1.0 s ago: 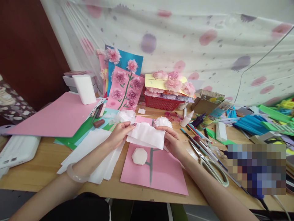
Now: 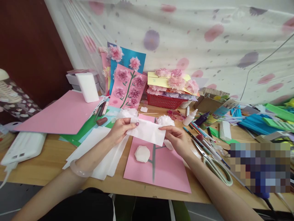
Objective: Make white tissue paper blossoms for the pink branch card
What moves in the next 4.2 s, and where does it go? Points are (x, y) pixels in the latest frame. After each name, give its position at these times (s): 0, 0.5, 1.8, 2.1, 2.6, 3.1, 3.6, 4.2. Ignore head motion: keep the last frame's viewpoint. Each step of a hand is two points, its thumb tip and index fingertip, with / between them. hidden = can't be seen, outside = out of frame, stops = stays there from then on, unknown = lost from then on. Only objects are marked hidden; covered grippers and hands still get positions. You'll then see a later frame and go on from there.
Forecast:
white tissue paper sheet: (147, 131) (153, 145) (154, 145) (154, 147) (156, 148) (151, 140) (147, 135) (152, 135)
left hand: (140, 125)/(139, 123) (146, 137)/(148, 132) (148, 131)/(142, 128) (148, 131)/(145, 128) (149, 131)/(147, 129) (143, 124)/(139, 124) (137, 120)/(133, 120) (151, 137)/(151, 132)
right hand: (164, 132)/(160, 130) (166, 128)/(156, 133) (161, 132)/(159, 137) (160, 132)/(159, 138) (164, 130)/(164, 141) (158, 133)/(155, 137) (155, 136)/(155, 144) (164, 139)/(161, 146)

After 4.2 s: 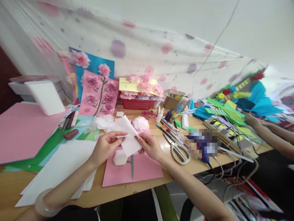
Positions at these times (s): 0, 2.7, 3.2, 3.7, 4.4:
white tissue paper sheet: (127, 136) (112, 125) (116, 127) (120, 130) (124, 141)
scissors with pale green handles: (175, 148) (181, 149) (150, 163) (148, 160) (145, 163)
left hand: (126, 138)/(126, 134) (111, 130)/(111, 121) (115, 133)/(114, 124) (119, 136)/(119, 127) (124, 148)/(127, 134)
right hand: (137, 137)/(137, 144) (182, 152)/(183, 154) (165, 153)/(138, 158) (163, 148)/(139, 157) (161, 153)/(136, 162)

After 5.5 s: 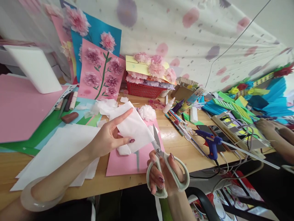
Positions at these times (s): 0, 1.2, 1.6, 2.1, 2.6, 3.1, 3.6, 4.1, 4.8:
white tissue paper sheet: (133, 128) (138, 136) (138, 135) (139, 138) (140, 139) (139, 139) (139, 138) (139, 141) (136, 137)
scissors with pale green handles: (162, 160) (158, 163) (160, 163) (157, 162) (157, 159) (161, 157) (171, 170) (180, 179) (179, 182)
left hand: (123, 127)/(120, 109) (137, 148)/(134, 117) (137, 146)/(130, 110) (139, 150)/(135, 114) (139, 152)/(137, 118) (140, 152)/(142, 122) (139, 151)/(139, 120) (134, 150)/(138, 120) (132, 142)/(135, 118)
right hand: (169, 153)/(155, 162) (177, 153)/(153, 177) (175, 154)/(160, 182) (181, 152)/(153, 181) (178, 151)/(154, 176) (185, 151)/(154, 164) (190, 156)/(156, 163) (196, 160)/(162, 173) (197, 174)/(156, 181)

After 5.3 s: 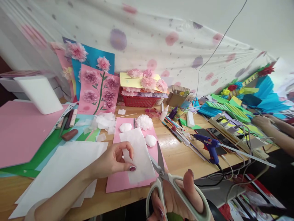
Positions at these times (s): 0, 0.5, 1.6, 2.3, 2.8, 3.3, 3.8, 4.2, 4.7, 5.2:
white tissue paper sheet: (138, 155) (136, 153) (137, 151) (131, 144) (131, 147) (133, 156) (137, 156) (141, 153) (142, 153) (141, 151)
scissors with pale green handles: (167, 183) (163, 174) hidden (178, 149) (175, 153) stops
left hand: (135, 168)/(127, 158) (137, 164)/(135, 159) (136, 166)/(140, 172) (133, 152)/(136, 145) (134, 153)/(136, 137) (129, 144)/(120, 121) (133, 153)/(138, 154) (134, 156)/(140, 149) (135, 160)/(142, 151) (135, 158)/(140, 148)
right hand: (189, 168)/(149, 185) (182, 158)/(147, 170) unknown

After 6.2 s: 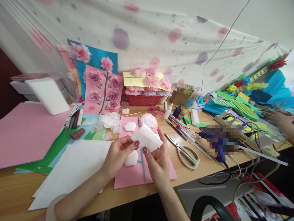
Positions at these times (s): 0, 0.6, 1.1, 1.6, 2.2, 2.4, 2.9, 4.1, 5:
white tissue paper sheet: (147, 138) (144, 135) (139, 135) (136, 126) (125, 123) (126, 123) (128, 125) (132, 129) (131, 129)
scissors with pale green handles: (183, 152) (183, 152) (183, 152) (182, 151) (185, 151) (157, 165) (146, 158) stops
left hand: (138, 142)/(139, 144) (137, 143)/(134, 144) (133, 140)/(131, 138) (127, 129)/(129, 121) (122, 131)/(120, 124) (122, 131)/(120, 125) (125, 133)/(124, 127) (129, 136)/(126, 132) (129, 136)/(126, 132)
right hand: (146, 148)/(160, 129) (142, 144)/(150, 133) (151, 151)/(157, 140) (185, 155)/(184, 153) (190, 161)/(181, 156) (186, 163)/(152, 168) (173, 151)/(141, 163) (155, 154)/(144, 167) (153, 154)/(146, 175)

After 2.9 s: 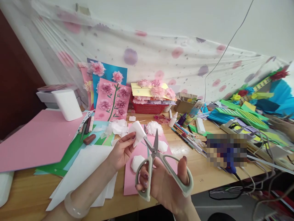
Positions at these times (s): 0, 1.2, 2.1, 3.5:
white tissue paper sheet: (137, 132) (142, 135) (141, 135) (148, 141)
scissors with pale green handles: (158, 161) (158, 162) (159, 162) (174, 155)
left hand: (134, 140)/(133, 133) (139, 142)/(136, 138) (139, 142)/(136, 138) (145, 148)/(142, 143)
right hand: (182, 156)/(152, 167) (165, 159)/(155, 172) (163, 159)/(156, 181) (170, 158)/(170, 163)

